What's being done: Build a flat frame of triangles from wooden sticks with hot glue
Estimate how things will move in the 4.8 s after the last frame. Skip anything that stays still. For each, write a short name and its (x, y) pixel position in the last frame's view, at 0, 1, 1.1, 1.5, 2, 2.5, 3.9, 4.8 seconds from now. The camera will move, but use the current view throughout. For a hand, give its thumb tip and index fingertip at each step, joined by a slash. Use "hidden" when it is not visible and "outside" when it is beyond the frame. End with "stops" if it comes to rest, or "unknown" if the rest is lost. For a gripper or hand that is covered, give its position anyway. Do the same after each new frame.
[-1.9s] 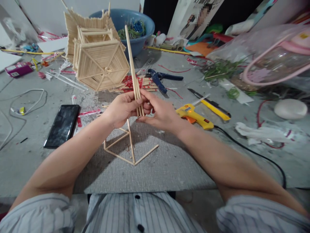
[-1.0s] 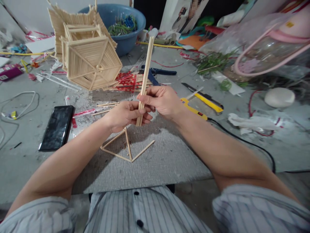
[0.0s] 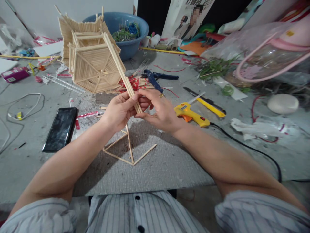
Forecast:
blue pipe cutter: (155, 78) (155, 78) (155, 78) (154, 76) (153, 74) (191, 18) hidden hidden
small bunch of wooden sticks: (124, 76) (127, 57) (125, 56) (119, 50) (121, 49) (125, 62) (166, 66) (182, 57)
long wooden stick: hidden hidden hidden hidden hidden hidden (141, 55) (144, 109)
left hand: (138, 95)/(141, 96) (135, 95)/(134, 98) (133, 93)/(132, 97) (124, 91)/(125, 95) (127, 92)/(125, 96) (133, 97)/(129, 98) (134, 100)/(138, 100) (123, 106)/(131, 103)
right hand: (133, 116)/(130, 93) (203, 105)/(207, 103) (204, 104)/(209, 102) (156, 80)/(159, 80) (152, 78)/(154, 78) (175, 63)/(189, 57) (152, 81)/(167, 77) (165, 72)/(182, 67)

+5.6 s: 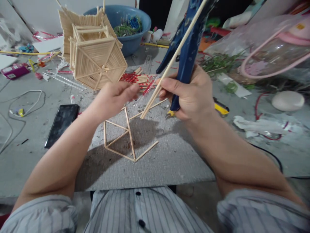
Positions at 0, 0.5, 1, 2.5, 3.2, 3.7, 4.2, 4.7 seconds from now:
blue pipe cutter: (188, 47) (177, 54) (175, 33) (167, 64) (143, 84) (143, 84) (161, 88) (156, 96)
small bunch of wooden sticks: (170, 63) (167, 58) (113, 45) (129, 65) (119, 71) (121, 69) (133, 63) (144, 81)
right hand: (155, 80)/(173, 76) (144, 90)/(164, 84) (167, 87)/(177, 83) (157, 97)/(157, 88) (133, 112)/(141, 83) (132, 112)/(140, 82) (153, 106)/(152, 88) (155, 112)/(150, 104)

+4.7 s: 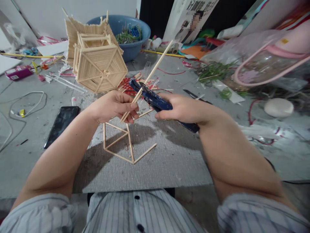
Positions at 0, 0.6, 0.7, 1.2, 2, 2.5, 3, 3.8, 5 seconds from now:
blue pipe cutter: (155, 100) (153, 102) (153, 102) (151, 101) (151, 99) (151, 101) (150, 101) (150, 100) (145, 103)
small bunch of wooden sticks: (143, 86) (143, 88) (143, 88) (137, 92) (138, 91) (140, 91) (138, 91) (139, 91) (133, 95)
left hand: (140, 108)/(136, 112) (138, 108)/(135, 113) (138, 107)/(135, 113) (138, 108)/(132, 113) (136, 109)/(131, 114) (136, 108)/(132, 114) (139, 108)/(132, 114) (137, 107)/(132, 114) (130, 108)/(128, 112)
right hand: (153, 115)/(149, 108) (153, 117)/(151, 112) (153, 116)/(151, 112) (151, 115)/(150, 110) (151, 115)/(151, 109) (154, 116)/(150, 111) (153, 115)/(150, 111) (154, 115)/(152, 111) (146, 112)/(147, 112)

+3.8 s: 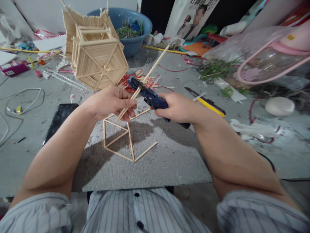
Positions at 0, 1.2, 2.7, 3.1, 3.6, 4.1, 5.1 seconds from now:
blue pipe cutter: (151, 98) (146, 100) (142, 96) (152, 86) (124, 96) (122, 101) (139, 70)
small bunch of wooden sticks: (140, 87) (134, 92) (121, 103) (115, 92) (107, 95) (106, 97) (120, 79)
left hand: (138, 104)/(133, 112) (131, 105)/(128, 110) (126, 102)/(123, 107) (111, 97)/(109, 99) (109, 101)/(106, 102) (104, 101)/(104, 103) (131, 74)/(128, 88)
right hand: (156, 113)/(153, 108) (147, 110)/(147, 110) (142, 105)/(142, 103) (154, 99)/(154, 96) (133, 98)/(129, 94) (131, 104)/(128, 100) (123, 97)/(132, 93)

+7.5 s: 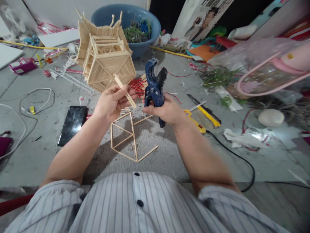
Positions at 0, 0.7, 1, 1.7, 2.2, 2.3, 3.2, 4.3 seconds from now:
blue pipe cutter: (155, 89) (156, 88) (152, 89) (158, 106) (158, 105) (158, 106) (152, 105) (147, 100)
small bunch of wooden sticks: (125, 91) (127, 91) (126, 91) (137, 112) (137, 114) (137, 114) (135, 114) (133, 110)
left hand: (128, 88)/(129, 91) (129, 87)/(130, 90) (129, 88)/(130, 92) (140, 115)/(141, 119) (141, 114)/(140, 119) (142, 114)/(140, 119) (141, 114)/(138, 119) (143, 109)/(135, 114)
right hand: (138, 111)/(145, 101) (135, 108)/(143, 94) (136, 108)/(143, 94) (159, 120)/(159, 115) (158, 120)/(160, 116) (157, 120)/(161, 116) (158, 117)/(161, 116) (150, 111)/(154, 109)

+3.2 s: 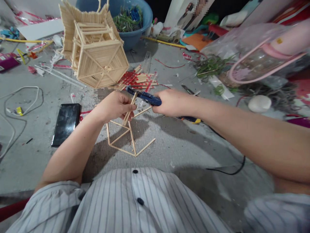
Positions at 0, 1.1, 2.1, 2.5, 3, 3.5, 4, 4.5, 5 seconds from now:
blue pipe cutter: (147, 98) (141, 93) (165, 73) (243, 48) (274, 47) (279, 39) (237, 43) (215, 43) (221, 46)
small bunch of wooden sticks: (130, 109) (127, 105) (121, 93) (117, 96) (122, 94) (129, 92) (137, 89) (140, 91) (136, 88)
long wooden stick: (143, 111) (143, 111) (143, 111) (143, 111) (143, 111) (162, 103) hidden hidden hidden
left hand: (136, 108)/(133, 114) (137, 104)/(130, 109) (119, 100)/(117, 105) (114, 98)/(112, 100) (139, 110)/(138, 110) (140, 109)/(141, 110) (147, 88)/(141, 93) (150, 90)/(145, 95) (142, 90)/(139, 95)
right hand: (154, 110)/(157, 109) (145, 105)/(149, 103) (155, 86)/(161, 89) (217, 55)/(198, 53) (261, 40)/(243, 22) (247, 55)/(241, 23) (213, 53)/(196, 44) (205, 53)/(191, 59) (201, 70)/(165, 67)

